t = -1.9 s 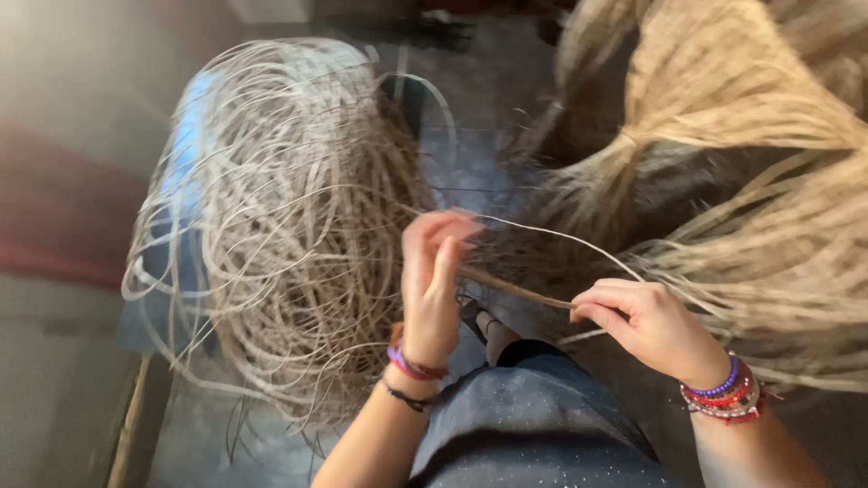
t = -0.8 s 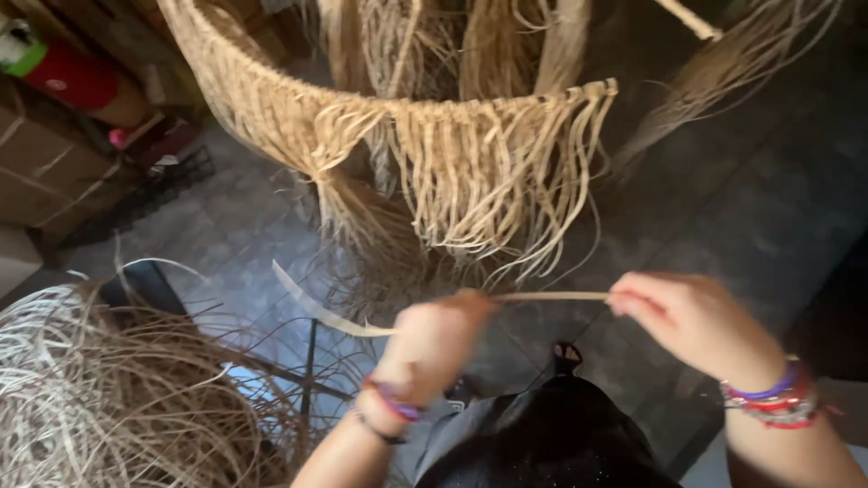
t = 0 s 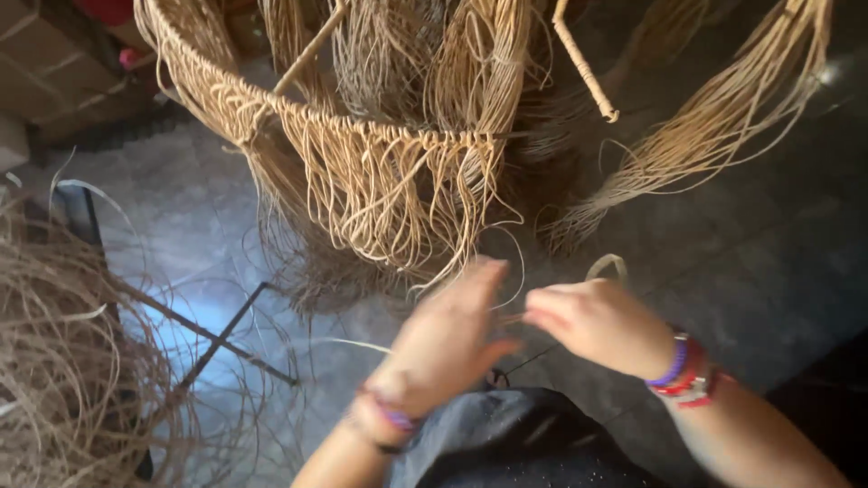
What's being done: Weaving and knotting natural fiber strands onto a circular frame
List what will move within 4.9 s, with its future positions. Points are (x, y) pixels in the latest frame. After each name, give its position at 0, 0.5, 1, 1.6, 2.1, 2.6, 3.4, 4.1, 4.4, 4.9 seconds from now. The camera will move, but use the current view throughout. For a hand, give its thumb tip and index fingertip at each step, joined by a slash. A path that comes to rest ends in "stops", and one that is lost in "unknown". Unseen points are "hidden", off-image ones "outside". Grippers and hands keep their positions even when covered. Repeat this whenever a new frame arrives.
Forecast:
long tan fiber strand: (513, 320) (518, 292) (529, 217) (522, 203) (527, 202) (481, 144) (558, 134) (517, 178) (530, 150) (547, 155)
left hand: (517, 349)/(503, 267) (524, 329)/(511, 238) (456, 226)/(465, 220) (440, 231)/(440, 231) (452, 220)/(440, 190) (538, 174)/(510, 125) (562, 122)/(545, 116) (477, 231)/(458, 239) (514, 200)/(500, 166) (510, 154)/(530, 116)
right hand: (529, 318)/(551, 326) (526, 295)/(546, 299) (595, 219)/(600, 233) (603, 190)/(615, 194) (609, 172)/(588, 169) (532, 135)/(536, 137) (573, 170)/(578, 143) (555, 188)/(545, 201) (565, 183)/(553, 198) (557, 188)/(546, 198)

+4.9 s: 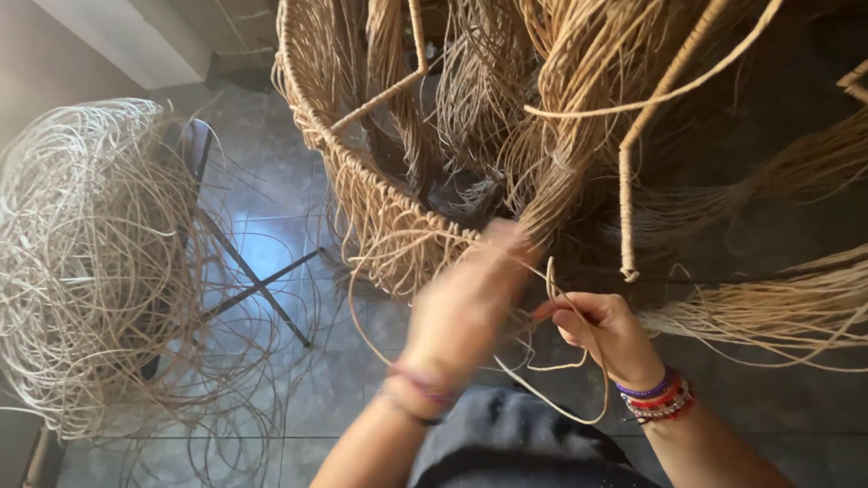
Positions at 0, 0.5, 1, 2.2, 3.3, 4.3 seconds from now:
long tan fiber strand: (545, 281) (538, 304) (494, 341) (504, 301) (507, 281) (476, 272)
left hand: (496, 269)/(527, 244) (481, 285)/(508, 266) (378, 276)/(400, 251) (490, 206)/(480, 246) (480, 308)/(512, 328) (461, 300)/(470, 309)
right hand: (552, 312)/(539, 315) (551, 314)/(531, 322) (554, 319)/(532, 324) (523, 313)/(527, 304) (514, 353)/(510, 335) (542, 280)/(548, 272)

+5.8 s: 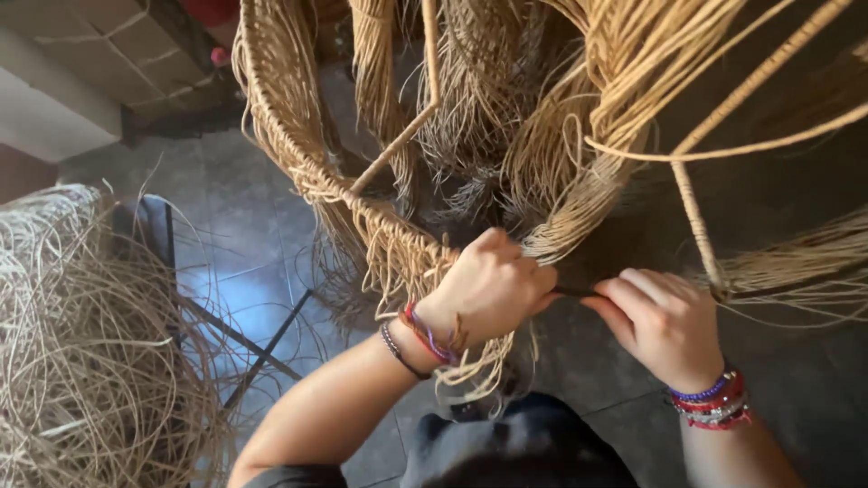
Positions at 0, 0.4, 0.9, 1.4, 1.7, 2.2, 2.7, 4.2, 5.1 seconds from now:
long tan fiber strand: (495, 346) (507, 310) hidden hidden hidden hidden hidden hidden hidden
left hand: (556, 293)/(534, 288) (432, 331)/(441, 307) outside/(67, 484) outside (22, 459)/(27, 443) outside outside outside outside
right hand: (582, 295)/(599, 295) (463, 374)/(436, 344) outside/(98, 465) (32, 448)/outside (24, 419)/(10, 405) outside (27, 348)/(37, 346) (26, 417)/(31, 421) (62, 379)/(50, 392)

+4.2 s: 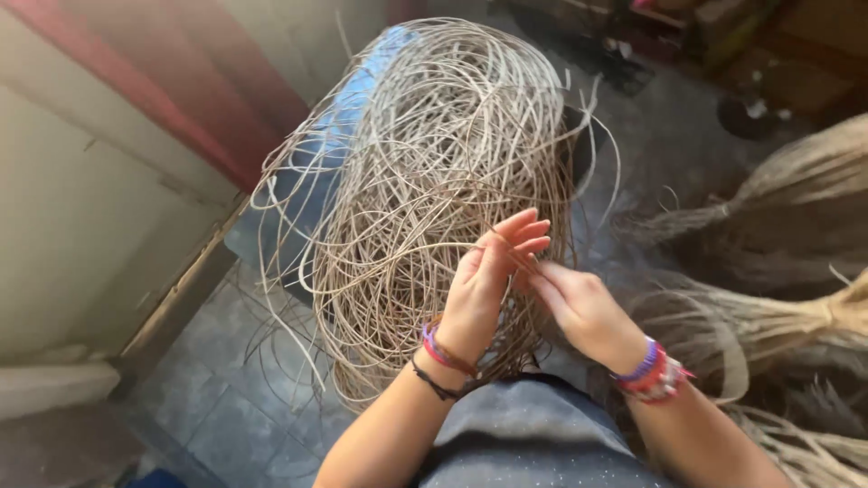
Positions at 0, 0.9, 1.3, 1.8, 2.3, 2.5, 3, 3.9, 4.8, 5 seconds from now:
long tan fiber strand: (515, 255) (532, 277) (502, 254) (486, 243) (486, 229) (496, 234) (552, 276) outside outside outside
left hand: (497, 236)/(532, 210) (476, 245)/(519, 249) (478, 238)/(511, 225) (471, 230)/(502, 214) (421, 220)/(456, 197) (423, 221)/(459, 191) (521, 239)/(563, 236) outside/(787, 466) outside outside
right hand: (537, 281)/(521, 278) (591, 282)/(566, 278) (517, 255)/(502, 249) (501, 242)/(487, 248) (528, 227)/(513, 234) (538, 239)/(517, 248) (568, 288)/(551, 295) outside outside outside

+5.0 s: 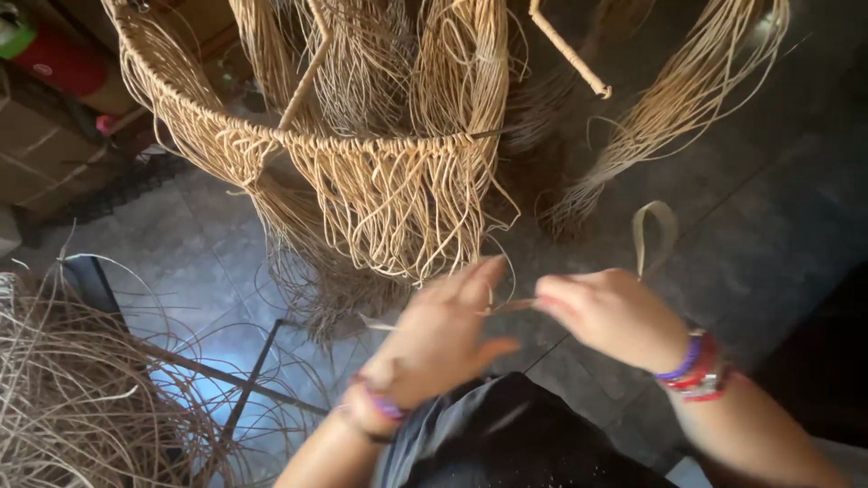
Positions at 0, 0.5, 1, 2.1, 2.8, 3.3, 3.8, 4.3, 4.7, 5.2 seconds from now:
long tan fiber strand: (515, 305) (522, 263) (547, 216) (518, 187) (529, 136) (535, 151) (560, 128) (544, 140) (534, 159) (527, 153)
left hand: (517, 347)/(500, 260) (520, 308)/(504, 222) (557, 241)/(535, 175) (474, 199)/(477, 200) (536, 205)/(548, 185) (538, 191)/(540, 215) (554, 117)/(546, 125) (568, 193)/(553, 213) (524, 207)/(507, 165) (449, 202)/(422, 161)
right hand: (539, 305)/(560, 311) (551, 267)/(567, 270) (563, 216)/(579, 214) (571, 179)/(578, 187) (532, 103)/(526, 101) (567, 170)/(550, 137) (570, 154)/(568, 131) (580, 152)/(579, 185) (567, 174)/(564, 200) (566, 170)/(557, 199)

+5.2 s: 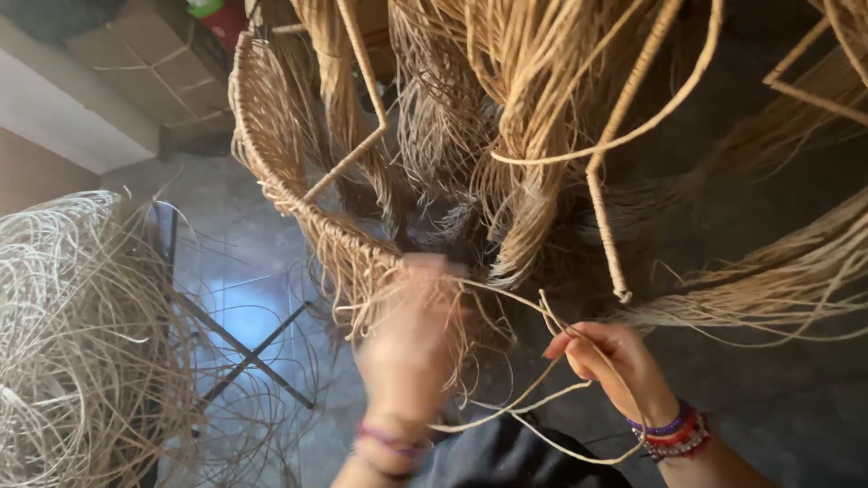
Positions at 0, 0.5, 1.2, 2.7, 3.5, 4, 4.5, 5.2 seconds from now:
long tan fiber strand: (529, 305) (548, 319) (487, 363) (500, 308) (461, 296) (458, 315) hidden hidden
left hand: (428, 323)/(418, 274) (516, 313)/(533, 277) (360, 333)/(339, 272) (467, 349)/(487, 381) (452, 339)/(457, 366) (342, 398)/(364, 383) outside outside
right hand: (566, 337)/(549, 358) (564, 334)/(542, 351) (540, 351)/(509, 350) (516, 368)/(510, 356) (523, 301)/(524, 284) (410, 421)/(375, 407) outside (70, 378)/(36, 363)

